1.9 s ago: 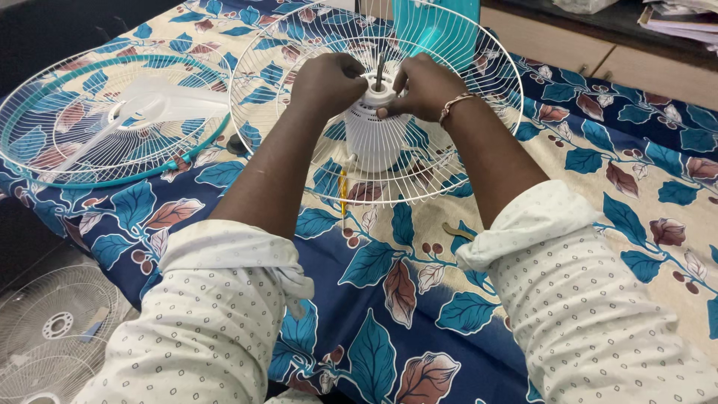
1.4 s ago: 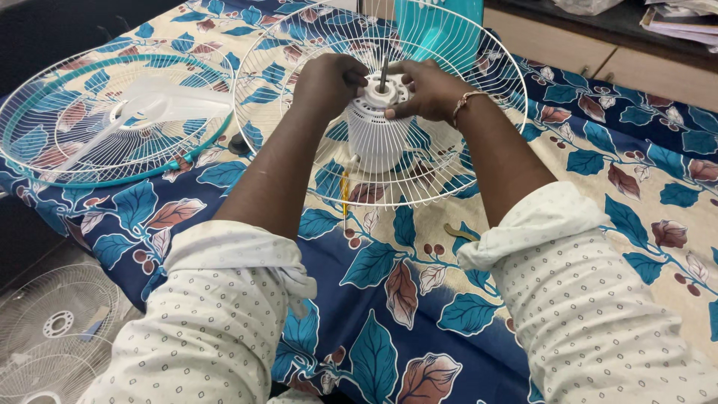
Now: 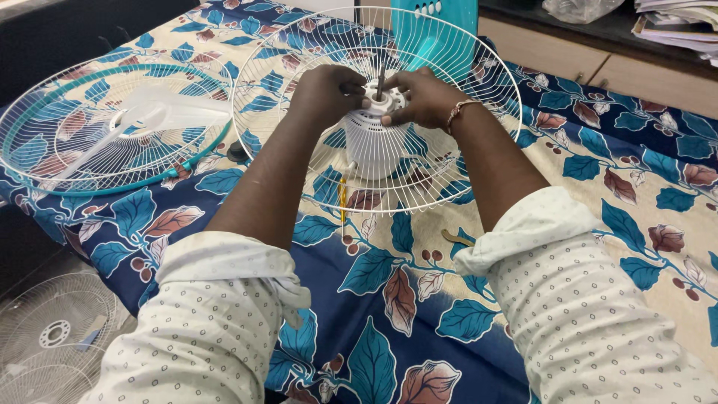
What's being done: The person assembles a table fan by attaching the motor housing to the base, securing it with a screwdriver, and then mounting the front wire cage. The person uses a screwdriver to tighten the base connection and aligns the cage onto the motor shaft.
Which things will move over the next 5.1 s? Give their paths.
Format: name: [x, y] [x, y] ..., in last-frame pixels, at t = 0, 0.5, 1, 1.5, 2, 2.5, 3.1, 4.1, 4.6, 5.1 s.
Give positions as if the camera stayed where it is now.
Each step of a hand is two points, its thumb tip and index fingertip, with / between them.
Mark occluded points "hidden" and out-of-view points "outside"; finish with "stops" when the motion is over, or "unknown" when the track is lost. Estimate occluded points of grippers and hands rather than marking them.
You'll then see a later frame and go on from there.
left hand: [366, 106]/[362, 81] [375, 117]/[360, 80] [360, 100]/[361, 82] [360, 96]/[360, 80] [377, 114]/[360, 78] [357, 98]/[361, 80] [368, 106]/[362, 83] [374, 117]/[356, 100] [363, 101]/[362, 93] [357, 91]/[354, 78]
right hand: [381, 129]/[384, 89] [382, 127]/[398, 95] [384, 124]/[392, 113] [381, 126]/[395, 93] [377, 125]/[392, 92] [380, 125]/[395, 97] [380, 127]/[387, 91] [393, 136]/[395, 93] [394, 132]/[394, 112] [390, 128]/[382, 82]

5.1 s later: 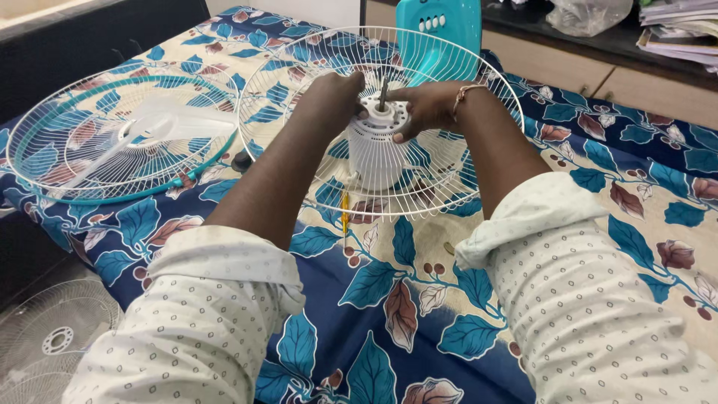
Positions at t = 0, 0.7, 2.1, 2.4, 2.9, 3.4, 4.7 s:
translucent white fan blade: [155, 122] [155, 122] [155, 122] [155, 122] [155, 122] [155, 122] [167, 139]
left hand: [361, 107]/[358, 94] [369, 115]/[357, 99] [365, 125]/[355, 105] [357, 126]/[354, 103] [228, 109]/[229, 91] [208, 178]/[191, 155] [133, 158]/[133, 150]
right hand: [393, 143]/[386, 98] [399, 148]/[396, 108] [390, 143]/[393, 126] [388, 142]/[397, 120] [240, 147]/[220, 115] [205, 194]/[179, 179] [237, 160]/[216, 132]

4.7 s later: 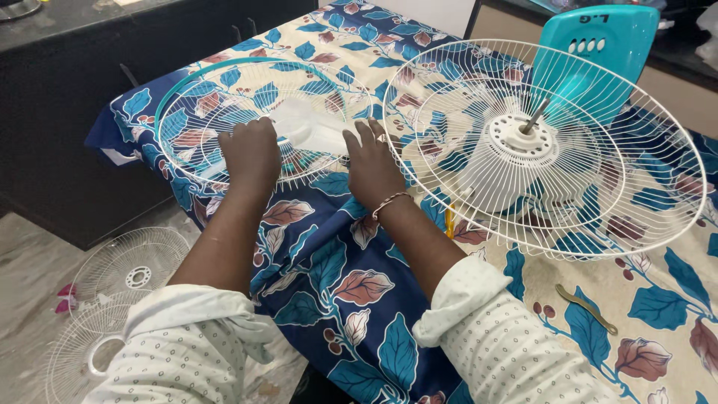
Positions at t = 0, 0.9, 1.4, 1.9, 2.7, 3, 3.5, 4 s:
translucent white fan blade: [292, 126] [329, 37] [522, 73] [545, 101] [548, 106] [535, 100] [518, 101] [503, 117]
left hand: [266, 140]/[267, 132] [271, 55]/[275, 43] [491, 69]/[510, 61] [520, 99]/[547, 85] [534, 99]/[558, 87] [508, 96]/[534, 91] [465, 85]/[492, 75] [473, 98]/[492, 88]
right hand: [359, 159]/[346, 130] [360, 109]/[361, 47] [554, 94]/[549, 67] [580, 130]/[575, 100] [588, 135]/[585, 107] [568, 164]/[573, 129] [602, 126]/[582, 103] [574, 150]/[550, 120]

